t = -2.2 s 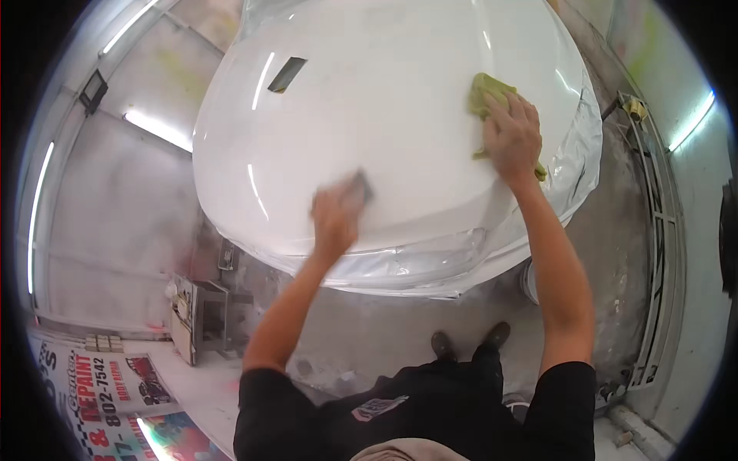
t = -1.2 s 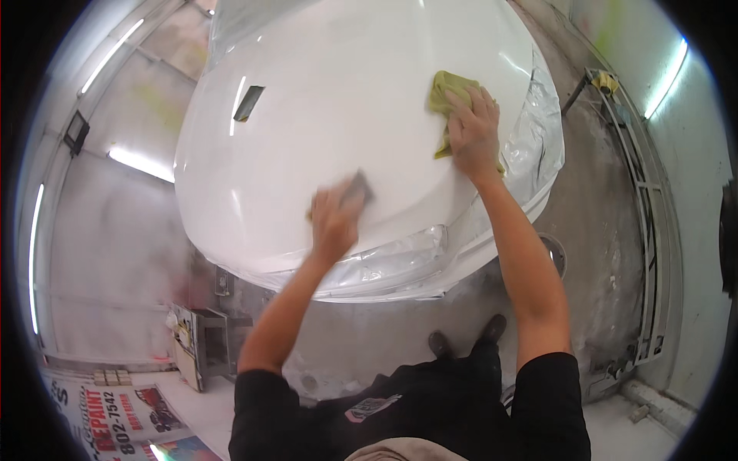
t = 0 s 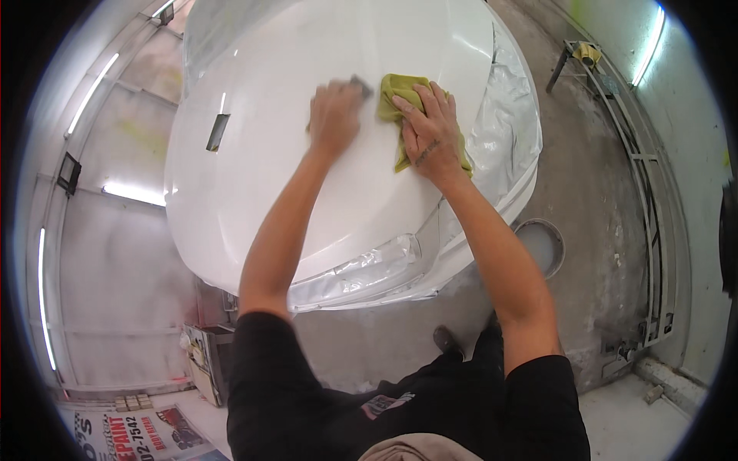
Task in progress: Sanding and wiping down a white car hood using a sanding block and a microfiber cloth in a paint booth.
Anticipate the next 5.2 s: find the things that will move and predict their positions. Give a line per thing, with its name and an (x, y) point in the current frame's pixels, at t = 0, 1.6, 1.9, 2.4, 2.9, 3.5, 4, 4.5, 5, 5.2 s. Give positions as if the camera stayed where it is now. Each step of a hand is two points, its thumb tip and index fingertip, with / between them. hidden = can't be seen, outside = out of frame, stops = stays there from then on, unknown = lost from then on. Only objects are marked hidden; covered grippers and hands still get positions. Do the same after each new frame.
dark sanding block with sandpaper: (354, 92) (335, 82) (340, 180) (361, 179) (351, 197) (307, 142) (285, 137) (301, 136) (345, 162) (365, 192)
green microfiber cloth: (408, 104) (416, 87) (416, 84) (420, 82) (414, 87) (392, 102) (394, 101) (394, 105) (404, 107) (427, 110)
left hand: (356, 104)/(362, 93) (335, 100)/(338, 91) (339, 180)/(342, 167) (357, 186)/(367, 174) (350, 197)/(358, 186) (310, 156)/(313, 145) (291, 147)/(292, 140) (302, 151)/(305, 141) (346, 179)/(351, 169) (362, 210)/(369, 202)
right hand: (409, 125)/(397, 102) (427, 100)/(414, 84) (430, 100)/(415, 81) (427, 98)/(414, 78) (423, 101)/(411, 80) (401, 119)/(387, 98) (407, 118)/(393, 96) (403, 120)/(390, 98) (409, 119)/(398, 99) (429, 125)/(418, 106)

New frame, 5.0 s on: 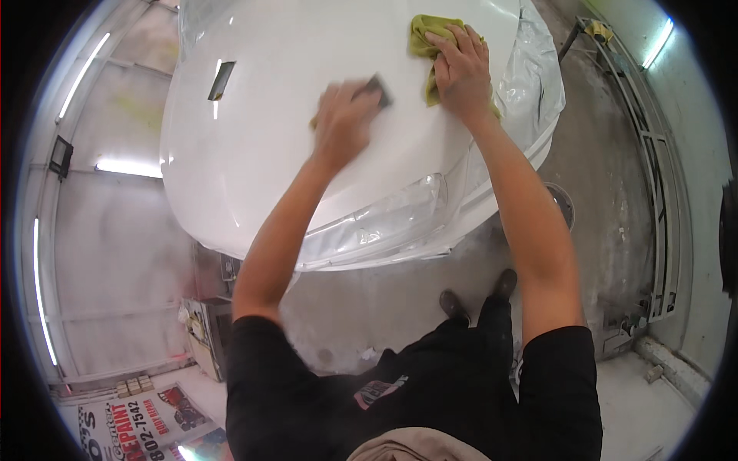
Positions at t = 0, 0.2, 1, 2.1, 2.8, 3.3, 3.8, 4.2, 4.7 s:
dark sanding block with sandpaper: (370, 96) (391, 128) (354, 75) (274, 89) (291, 192) (283, 198) (271, 209) (248, 173) (251, 162)
green microfiber cloth: (437, 44) (460, 49) (441, 48) (429, 39) (435, 36) stops
left hand: (370, 114)/(377, 103) (386, 148)/(396, 138) (360, 100)/(365, 88) (284, 106)/(282, 101) (294, 193)/(293, 180) (283, 194)/(282, 180) (273, 210)/(271, 199) (251, 186)/(247, 177) (256, 175)/(253, 166)
right hand: (441, 56)/(431, 35) (461, 65)/(451, 45) (452, 62)/(439, 42) (434, 53)/(429, 35) (444, 52)/(437, 34) stops

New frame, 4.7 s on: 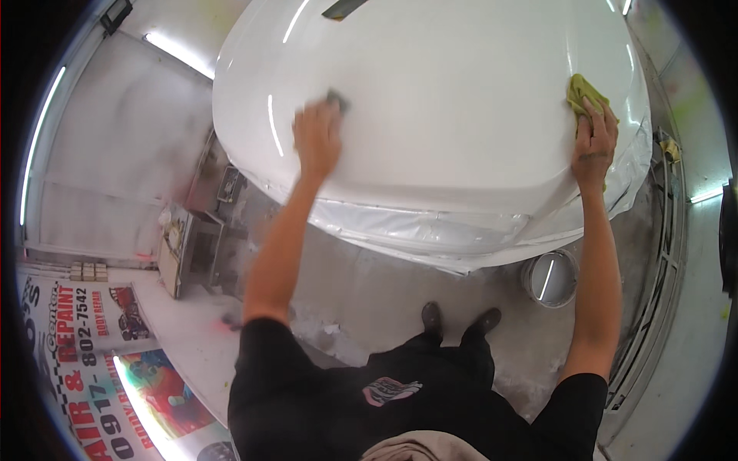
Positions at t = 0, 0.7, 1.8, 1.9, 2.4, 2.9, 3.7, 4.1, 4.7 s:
dark sanding block with sandpaper: (333, 105) (351, 119) (396, 17) (403, 19) (444, 23) (482, 25) (311, 84) (285, 138) (303, 130)
green microfiber cloth: (586, 98) (582, 95) (576, 95) (575, 98) (579, 100) (580, 104) (626, 116) (629, 85) (612, 60)
left hand: (332, 121)/(334, 110) (351, 124)/(358, 111) (399, 34)/(402, 29) (410, 37)/(412, 34) (447, 44)/(449, 39) (483, 45)/(485, 42) (314, 83)/(306, 73) (295, 143)/(286, 140) (311, 137)/(304, 131)
right hand: (587, 117)/(586, 98) (584, 115)/(585, 95) (577, 116)/(579, 96) (578, 119)/(580, 100) (580, 120)/(584, 101) (580, 124)/(582, 104) (602, 73)/(596, 64) (600, 59)/(601, 51) (609, 61)/(612, 44)

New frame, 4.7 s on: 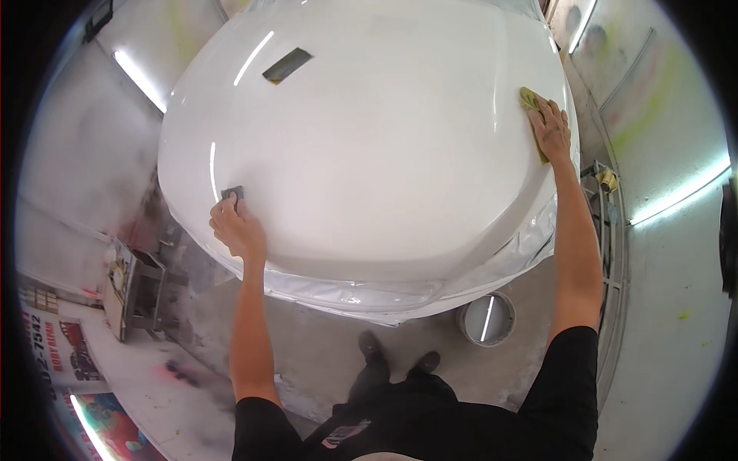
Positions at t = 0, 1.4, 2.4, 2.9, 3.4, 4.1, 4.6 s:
dark sanding block with sandpaper: (233, 199) (186, 202) (184, 205) (195, 201) (177, 178) stops
green microfiber cloth: (533, 113) (475, 130) (490, 136) (315, 183) (151, 208) (483, 165) (274, 122)
left hand: (240, 207)/(233, 200) (190, 206)/(183, 200) (189, 206)/(185, 200) (202, 208)/(196, 196) (181, 183)/(180, 175) stops
right hand: (530, 114)/(535, 97) (491, 135)/(491, 110) (501, 144)/(508, 120) (358, 182)/(373, 149) (197, 219)/(185, 192) (492, 157)/(502, 137) (310, 129)/(318, 100)

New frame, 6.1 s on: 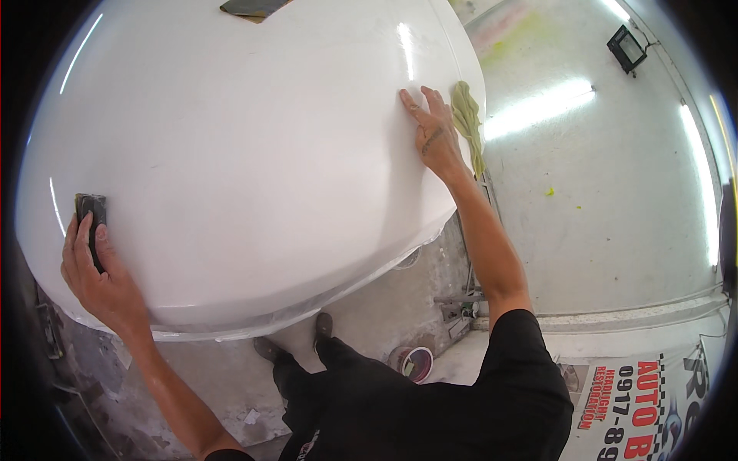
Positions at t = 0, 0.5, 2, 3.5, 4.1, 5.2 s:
dark sanding block with sandpaper: (91, 225) (94, 220) (98, 214) (90, 221) (410, 265) (474, 248)
left hand: (103, 225)/(92, 212) (101, 227)/(91, 212) (101, 226)/(91, 213) (102, 230)/(91, 215) (415, 272)/(401, 250) (475, 248)/(470, 239)
right hand: (430, 118)/(413, 94) (442, 107)/(420, 77) (433, 80)/(432, 75) (322, 242)/(331, 190) (438, 303)/(448, 255) (477, 267)/(485, 240)

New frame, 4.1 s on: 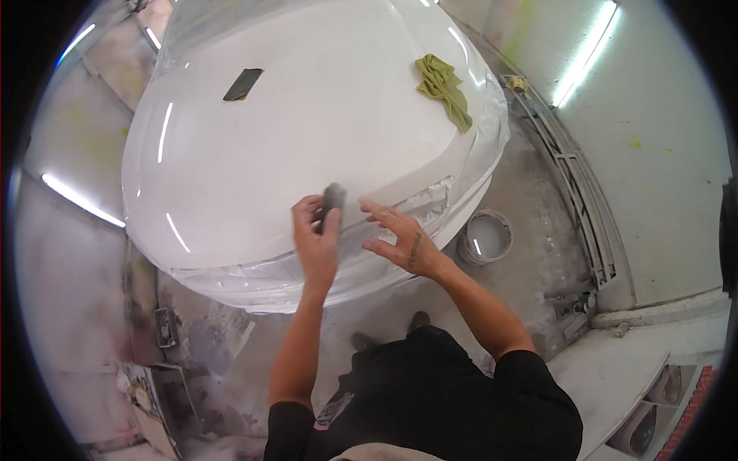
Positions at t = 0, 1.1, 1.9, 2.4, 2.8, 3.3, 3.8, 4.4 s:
dark sanding block with sandpaper: (331, 207) (442, 194) (447, 172) (525, 151) (510, 153) (457, 106) (417, 119) (382, 113)
green microfiber cloth: (443, 89) (443, 89) (443, 89) (440, 80) (424, 119) (336, 175) (291, 186) (273, 193)
left hand: (334, 211)/(321, 197) (439, 194)/(438, 187) (441, 174)/(442, 166) (470, 92)/(466, 69) (443, 98)/(435, 84) (342, 143)/(326, 131) (283, 157)/(267, 150) (262, 173)/(237, 166)
right hand: (373, 241)/(371, 197) (453, 214)/(454, 183) (454, 177)/(451, 169) (531, 153)/(527, 142) (512, 158)/(506, 145) (464, 120)/(456, 102) (421, 129)/(409, 115) (400, 117)/(384, 106)

